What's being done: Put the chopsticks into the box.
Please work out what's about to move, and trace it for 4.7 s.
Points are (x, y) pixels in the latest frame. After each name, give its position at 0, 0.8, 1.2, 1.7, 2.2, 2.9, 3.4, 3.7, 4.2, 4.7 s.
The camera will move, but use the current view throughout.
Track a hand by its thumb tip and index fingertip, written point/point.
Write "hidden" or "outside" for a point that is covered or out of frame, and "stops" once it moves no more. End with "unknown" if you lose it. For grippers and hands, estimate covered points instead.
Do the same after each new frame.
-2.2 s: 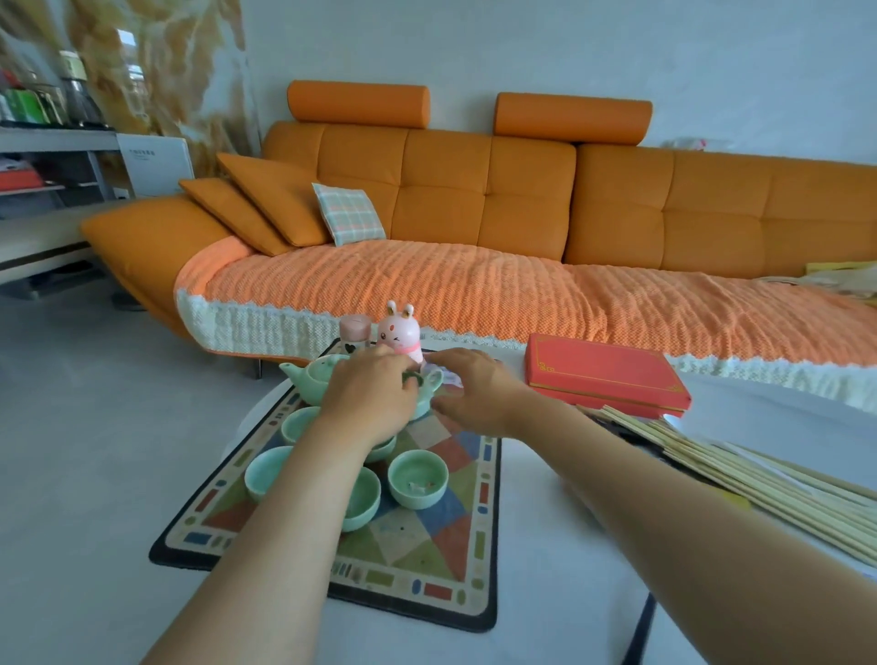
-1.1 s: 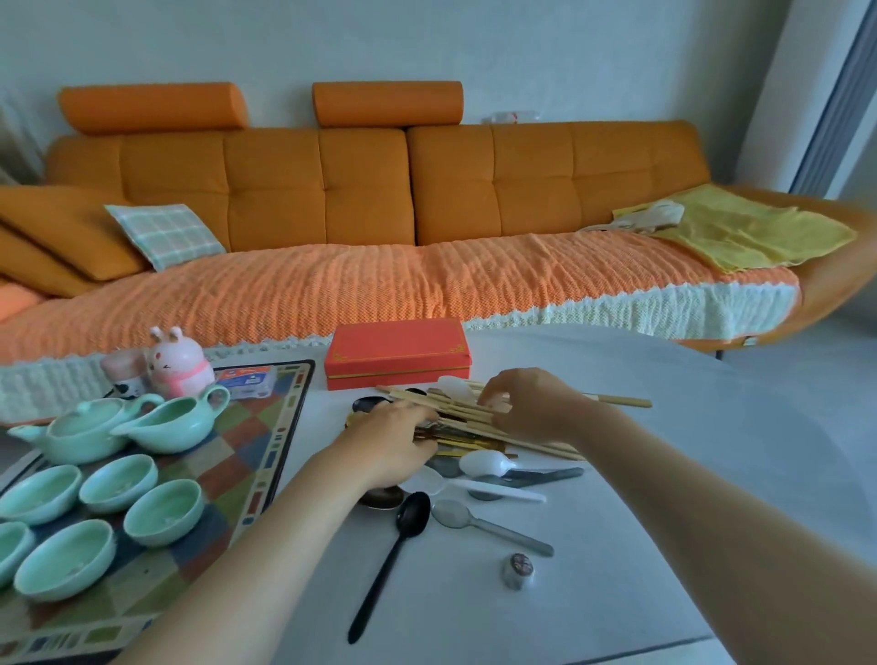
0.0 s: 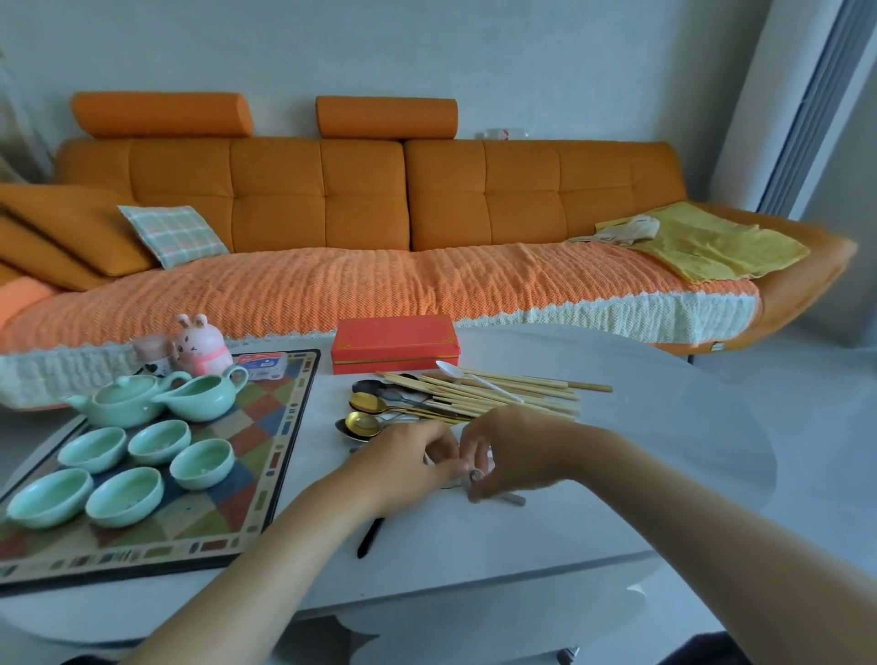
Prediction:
small white bottle cap: (474, 477) (279, 414) (243, 427) (230, 433) (217, 440) stops
red box lid: (395, 337) (395, 337) (395, 337) (395, 337) (388, 333) (389, 325) (385, 315) (420, 303) (507, 334) (517, 336)
left hand: (471, 462)/(459, 459) (239, 464)/(233, 432) (225, 480)/(226, 419) (217, 381)/(223, 361) (353, 357)/(345, 337) (345, 333)/(338, 308) (349, 324)/(346, 296) (388, 306)/(377, 271) (440, 342)/(436, 322) (375, 351)/(397, 337)
right hand: (468, 492)/(464, 471) (258, 425)/(264, 413) (223, 447)/(224, 431) (263, 399)/(256, 392) (379, 361)/(388, 327) (384, 344)/(402, 315) (387, 334)/(403, 308) (472, 317)/(446, 295) (528, 353)/(529, 340) (521, 360)/(514, 331)

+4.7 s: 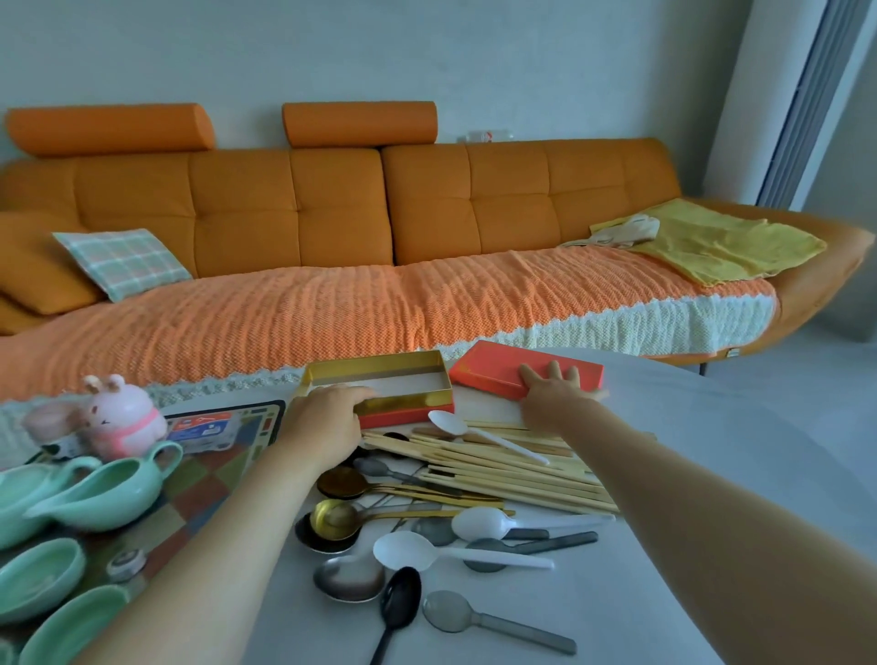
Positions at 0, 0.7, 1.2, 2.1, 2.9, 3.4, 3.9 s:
pale wooden chopstick pair: hidden hidden hidden (462, 461) (395, 437) hidden hidden
darker wooden chopstick pair: (589, 431) (589, 431) (589, 431) (589, 431) (589, 431) (589, 431) (546, 428)
left hand: (350, 407)/(379, 386) (364, 412)/(383, 396) (364, 449)/(377, 412) (443, 461)/(457, 452) (354, 446)/(364, 433) (435, 406)/(443, 385) (518, 417)/(545, 402)
right hand: (535, 403)/(522, 364) (439, 403)/(414, 403) (472, 415)/(432, 400) (479, 456)/(471, 460) (449, 410)/(417, 409) (520, 385)/(488, 381) (602, 418)/(557, 412)

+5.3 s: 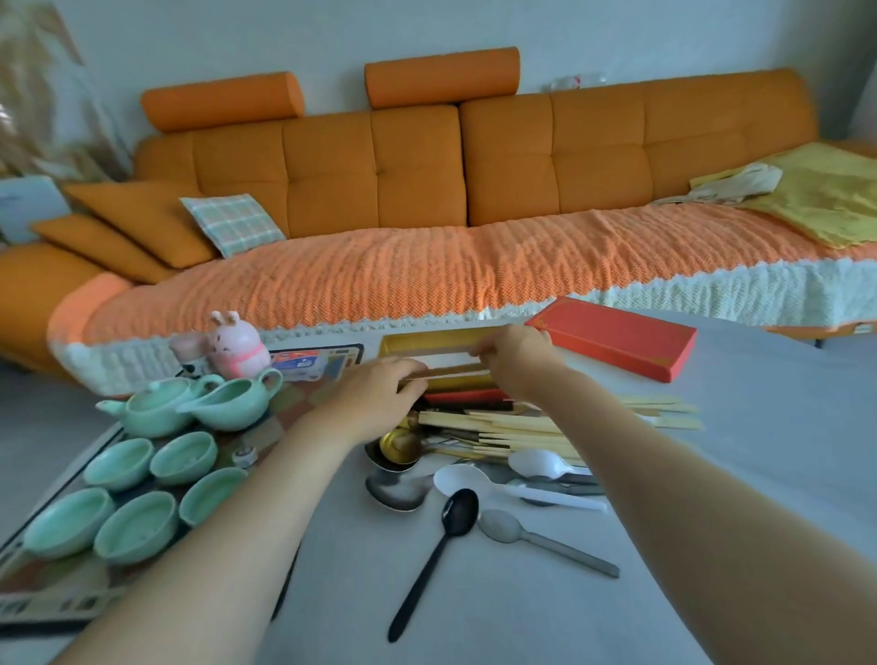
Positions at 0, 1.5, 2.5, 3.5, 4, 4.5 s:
pale wooden chopstick pair: hidden (481, 383) (457, 378) hidden hidden hidden
pale wooden chopstick pair: hidden hidden hidden (512, 417) (457, 355) (458, 372)
left hand: (425, 375)/(426, 363) (449, 369)/(457, 367) (444, 386)/(433, 359) (485, 409)/(507, 393) (396, 348)/(411, 343) (439, 383)/(434, 365)
right hand: (500, 347)/(472, 348) (517, 387)/(496, 382) (484, 377)/(467, 376) (542, 408)/(516, 407) (529, 361)/(500, 350) (508, 351)/(483, 348)

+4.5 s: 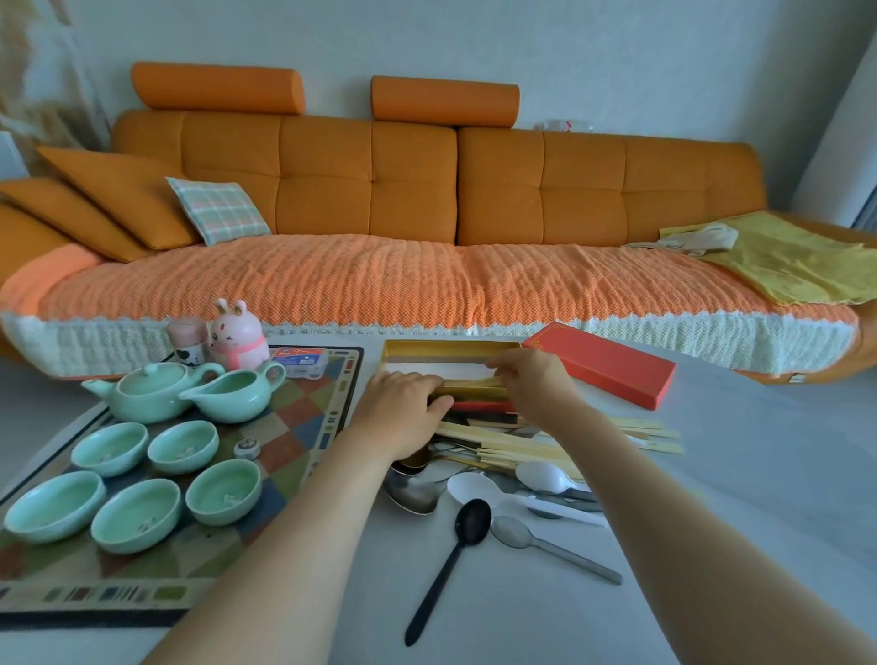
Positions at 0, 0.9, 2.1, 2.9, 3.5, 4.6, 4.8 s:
pale wooden chopstick pair: hidden (498, 430) (456, 381) hidden hidden hidden hidden
pale wooden chopstick pair: hidden hidden (508, 447) (508, 447) (491, 434) (450, 383) (455, 385)
left hand: (451, 392)/(442, 375) (461, 427)/(480, 415) (435, 392)/(433, 370) (457, 406)/(465, 403) (461, 418)/(470, 417) (430, 388)/(428, 370) (435, 392)/(432, 369)
right hand: (514, 368)/(490, 363) (532, 434)/(513, 432) (502, 368)/(478, 366) (514, 403)/(492, 409) (516, 439)/(506, 433) (496, 379)/(469, 379) (498, 391)/(467, 384)

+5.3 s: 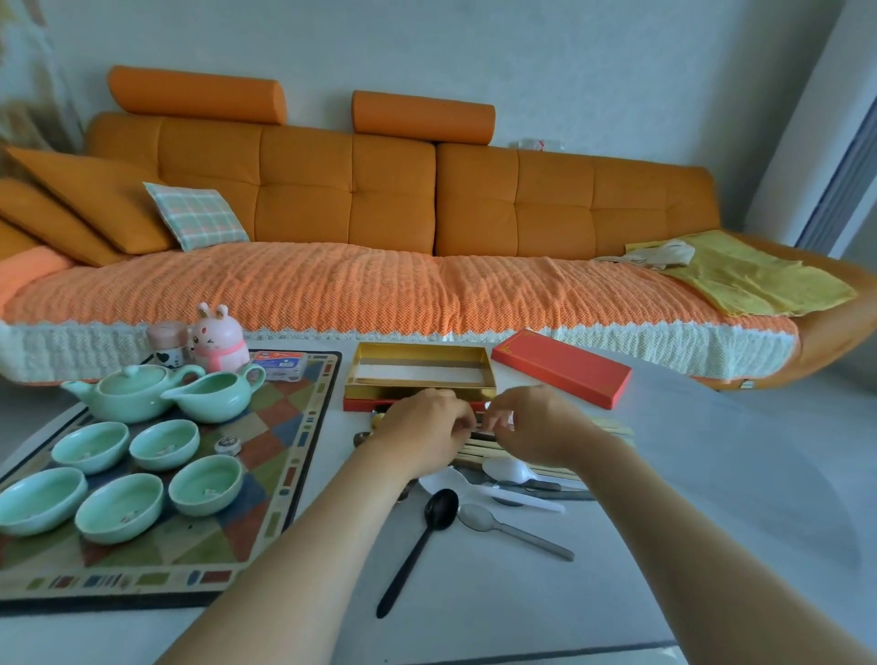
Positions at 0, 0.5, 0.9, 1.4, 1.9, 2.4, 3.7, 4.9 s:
pale wooden chopstick pair: hidden (500, 445) (475, 418) (430, 368) (425, 383) hidden hidden hidden
pale wooden chopstick pair: hidden hidden hidden hidden hidden hidden (482, 381) (445, 385)
left hand: (468, 420)/(476, 422) (482, 436)/(486, 438) (444, 388)/(444, 395) (385, 364)/(385, 355) (410, 397)/(408, 368) (444, 382)/(452, 360) (453, 367)/(458, 369) (423, 398)/(424, 371)
right hand: (502, 424)/(482, 432) (523, 447)/(512, 450) (507, 414)/(492, 415) (483, 365)/(469, 361) (458, 372)/(444, 372) (512, 375)/(491, 364) (514, 384)/(498, 384) (482, 378)/(461, 374)

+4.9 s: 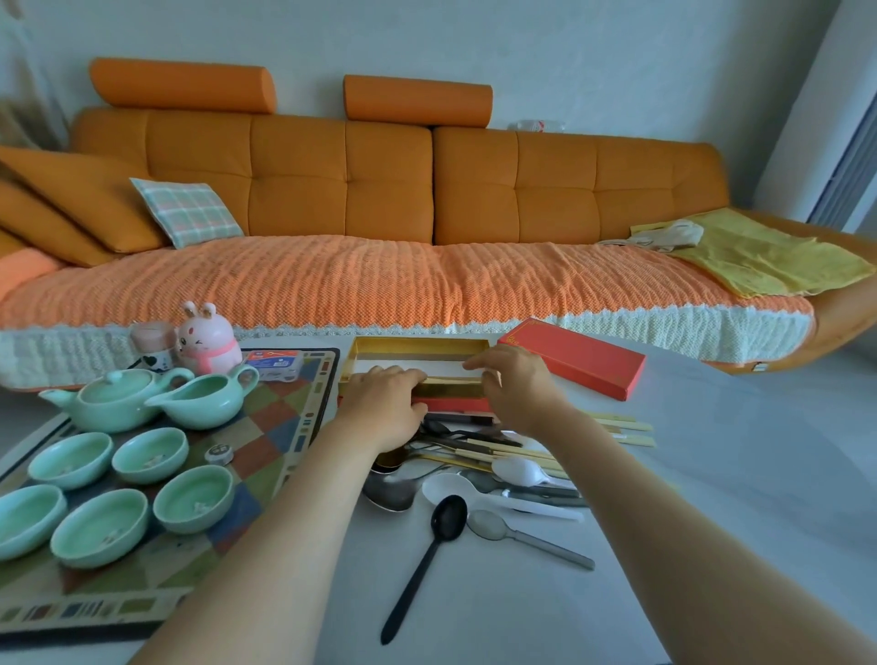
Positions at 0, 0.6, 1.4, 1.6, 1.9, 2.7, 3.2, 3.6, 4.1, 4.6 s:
pale wooden chopstick pair: hidden (557, 418) (560, 410) (560, 393) (515, 369) (417, 381) (455, 376) stops
pale wooden chopstick pair: hidden hidden hidden hidden hidden hidden hidden (532, 414) (537, 416) (597, 390)
left hand: (426, 396)/(426, 367) (507, 414)/(519, 403) (499, 397)/(515, 382) (491, 386)/(507, 373) (449, 361)/(460, 359) (415, 383)/(410, 369) (441, 380)/(443, 368) (502, 408)/(515, 408) (506, 415)/(517, 401) (509, 397)/(524, 372)
right hand: (488, 373)/(465, 369) (553, 413)/(540, 412) (561, 398)/(545, 399) (572, 380)/(550, 379) (546, 367)/(526, 363) (455, 383)/(434, 384) (505, 376)/(478, 370) (551, 422)/(541, 414) (558, 420)/(548, 405) (608, 394)/(588, 382)

